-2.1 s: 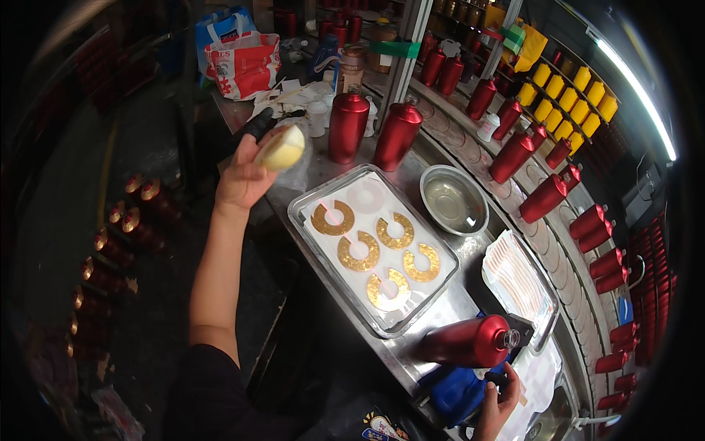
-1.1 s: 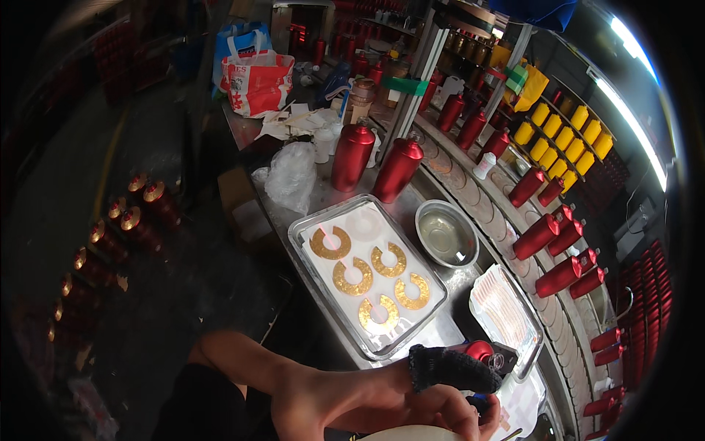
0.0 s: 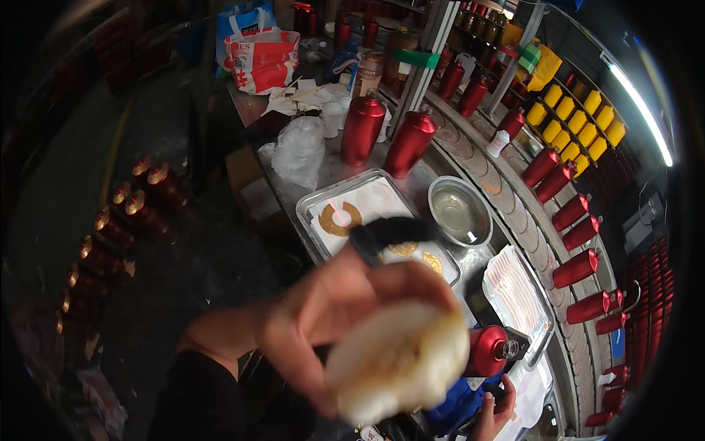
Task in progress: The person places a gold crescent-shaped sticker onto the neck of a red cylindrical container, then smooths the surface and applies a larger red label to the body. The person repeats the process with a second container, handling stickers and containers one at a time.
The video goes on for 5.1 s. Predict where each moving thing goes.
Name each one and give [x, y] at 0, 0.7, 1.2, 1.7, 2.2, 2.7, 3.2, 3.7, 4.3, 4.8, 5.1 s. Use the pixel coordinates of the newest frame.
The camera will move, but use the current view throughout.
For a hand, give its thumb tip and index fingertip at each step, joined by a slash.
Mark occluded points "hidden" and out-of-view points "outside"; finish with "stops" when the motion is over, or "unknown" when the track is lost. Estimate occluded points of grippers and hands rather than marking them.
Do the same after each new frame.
half pear: [397, 362] [311, 145] [305, 143] stops
gold crescent sticker: [402, 246] [402, 246] [402, 246] [392, 218] [378, 195] [380, 193] [433, 306] [462, 393] [484, 352] stops
metal tweezers: hidden hidden hidden hidden [467, 436] outside [398, 408] [428, 430] [483, 393] [466, 399] [468, 397]
left hand: [325, 392]/[426, 272] [320, 158]/[297, 136] [337, 175]/[323, 163] [377, 221]/[359, 186] [358, 191]/[347, 169] [359, 179]/[356, 166] [414, 275]/[407, 249] [438, 379]/[453, 334] [455, 340]/[453, 315] [468, 359]/[478, 316] [474, 352]/[479, 315]
right hand: [485, 395]/[496, 378] [491, 394]/[504, 379] [488, 398]/[506, 379] [485, 412]/[503, 395] [486, 409]/[503, 393] [478, 419]/[498, 401] [411, 370]/[406, 351] [451, 398]/[471, 377] [505, 363]/[522, 335] [487, 366]/[522, 340] [489, 363]/[524, 338]

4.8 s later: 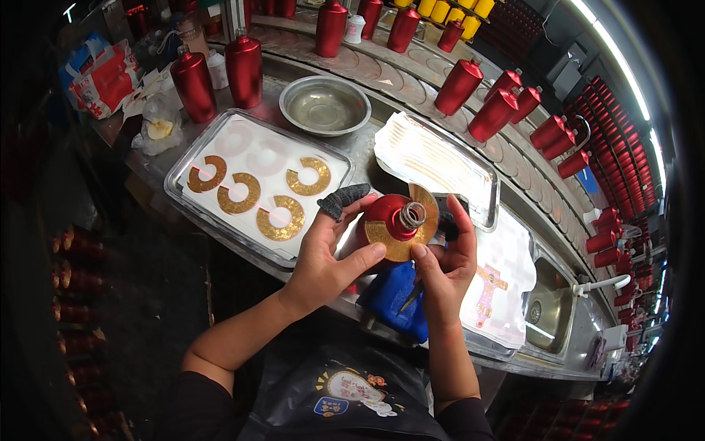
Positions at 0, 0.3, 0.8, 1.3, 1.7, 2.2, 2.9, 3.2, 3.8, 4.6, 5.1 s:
gold crescent sticker: [404, 238] [406, 236] [405, 236] [404, 236] [403, 235] [403, 235] [401, 237] [401, 238] [400, 238] [400, 234] [391, 230]
metal tweezers: [413, 295] [413, 293] [414, 293] [411, 292] [411, 290] [412, 288] [411, 289] [411, 287] [409, 288] [403, 288] [410, 281]
left hand: [380, 249]/[368, 195] [384, 238]/[372, 193] [379, 227]/[371, 191] [380, 233]/[371, 191] [380, 236]/[372, 192] [385, 239]/[372, 191] [376, 225]/[373, 192] [389, 230]/[375, 191] [389, 230]/[376, 191] [376, 262]/[373, 218] [397, 278]/[389, 241]
right hand: [416, 248]/[449, 202] [414, 243]/[449, 197] [421, 237]/[451, 196] [417, 241]/[443, 198] [420, 237]/[442, 197] [420, 235]/[442, 195] [414, 239]/[441, 195] [416, 233]/[440, 192] [407, 238]/[436, 194] [401, 237]/[433, 192] [420, 219]/[432, 182]

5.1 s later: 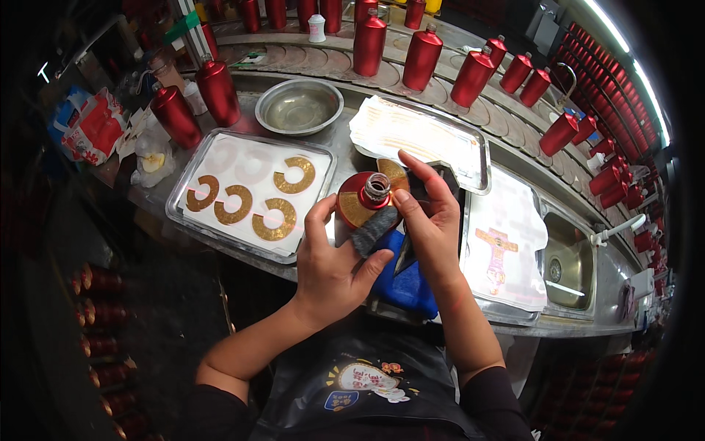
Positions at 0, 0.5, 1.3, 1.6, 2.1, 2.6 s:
gold crescent sticker: [372, 209] [382, 210] [382, 216] [381, 218] [380, 217] [377, 224]
left hand: [386, 256]/[371, 220] [377, 245]/[358, 173] [377, 221]/[376, 177] [387, 239]/[370, 177] [382, 252]/[370, 180] [372, 261]/[378, 184]
right hand: [397, 193]/[404, 153] [396, 201]/[412, 155] [398, 211]/[417, 164] [400, 208]/[415, 162] stops

